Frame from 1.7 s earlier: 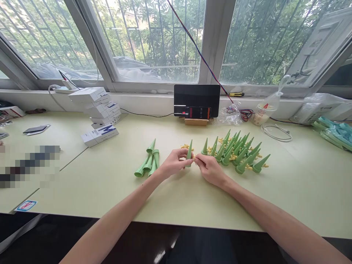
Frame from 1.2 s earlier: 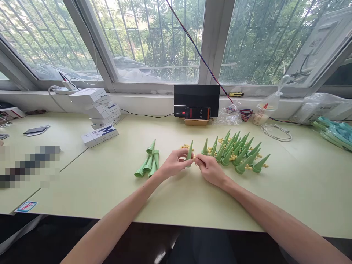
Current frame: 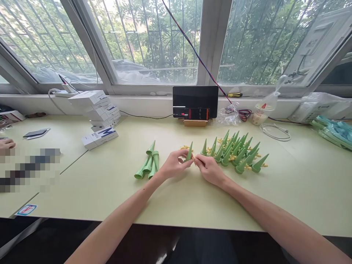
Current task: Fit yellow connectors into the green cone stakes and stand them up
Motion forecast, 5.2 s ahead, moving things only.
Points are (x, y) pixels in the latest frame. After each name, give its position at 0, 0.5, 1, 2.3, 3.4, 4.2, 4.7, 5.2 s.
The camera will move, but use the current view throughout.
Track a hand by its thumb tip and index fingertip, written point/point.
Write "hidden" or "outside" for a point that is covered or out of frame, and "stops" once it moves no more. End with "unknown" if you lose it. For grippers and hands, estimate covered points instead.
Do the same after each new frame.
green cone stake: (189, 153) (187, 158) (189, 159) (195, 141) (202, 145) stops
small yellow connector: (194, 161) (192, 161) (194, 160) (197, 141) hidden hidden hidden hidden
green cone stake: (151, 149) (151, 149) (151, 149) (151, 149) (151, 149) (152, 147) (152, 144) (184, 134)
left hand: (193, 161)/(195, 160) (192, 162)/(193, 162) (191, 167)/(192, 166) (195, 146)/(194, 145) (192, 145)/(196, 144) (154, 148)/(147, 152) (151, 149)/(147, 149) (184, 139)/(181, 141)
right hand: (196, 159)/(199, 168) (193, 160)/(194, 166) (195, 159)/(196, 163) (189, 167)/(199, 175) (189, 168)/(201, 171) (191, 160)/(194, 165) (190, 160)/(201, 168) (194, 158)/(192, 156)

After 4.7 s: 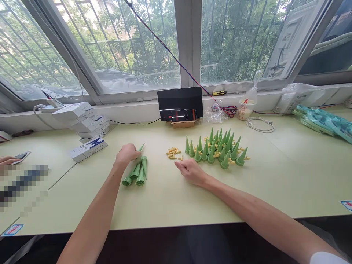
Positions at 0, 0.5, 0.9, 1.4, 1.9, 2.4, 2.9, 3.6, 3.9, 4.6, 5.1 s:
green cone stake: (140, 151) (168, 138) (167, 142) (168, 145) (170, 150) (165, 146) (165, 146) (169, 150) (173, 151) (167, 146) (167, 146)
left hand: (141, 155)/(136, 156) (170, 143)/(168, 145) (172, 147)/(171, 149) (174, 148)/(174, 151) (174, 148)/(176, 149) (168, 145)/(169, 146) (168, 145)/(168, 147) (172, 152)/(171, 153) (176, 151)/(176, 153) (172, 147)/(169, 149) (171, 147)/(170, 148)
right hand: (176, 163)/(188, 169) (182, 160)/(179, 158) (181, 162)/(177, 153) (185, 161)/(178, 155) (186, 162)/(179, 159) (183, 164)/(182, 166) (185, 163)/(180, 161) (185, 164)/(179, 162) (185, 164)/(180, 162) (185, 164)/(180, 162) (182, 162)/(184, 163)

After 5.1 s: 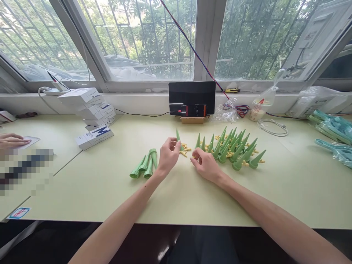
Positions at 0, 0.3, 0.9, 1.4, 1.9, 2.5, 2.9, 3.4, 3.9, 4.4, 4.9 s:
green cone stake: (179, 140) (190, 147) (182, 137) (187, 146) (187, 145) (188, 145) (187, 145) (188, 144) (186, 149) (181, 159) (181, 159)
small yellow connector: (193, 158) (196, 151) (195, 152) (195, 151) (194, 149) (193, 150) (193, 150) (194, 148) (192, 150) (189, 160) (188, 163)
left hand: (182, 142)/(180, 142) (193, 150)/(192, 149) (184, 142)/(183, 140) (192, 149)/(191, 151) (190, 146)/(190, 150) (190, 146)/(190, 154) (190, 148)/(190, 151) (186, 146)/(190, 146) (187, 152)/(189, 153) (184, 163)/(185, 162) (182, 164)/(182, 166)
right hand: (192, 158)/(194, 159) (196, 152)/(198, 155) (196, 152)/(197, 154) (197, 150)/(198, 153) (197, 151)/(197, 153) (197, 151)/(197, 154) (196, 151)/(195, 152) (196, 151)/(198, 146) (194, 153)/(194, 149) (190, 161)/(189, 160) (190, 162)/(188, 165)

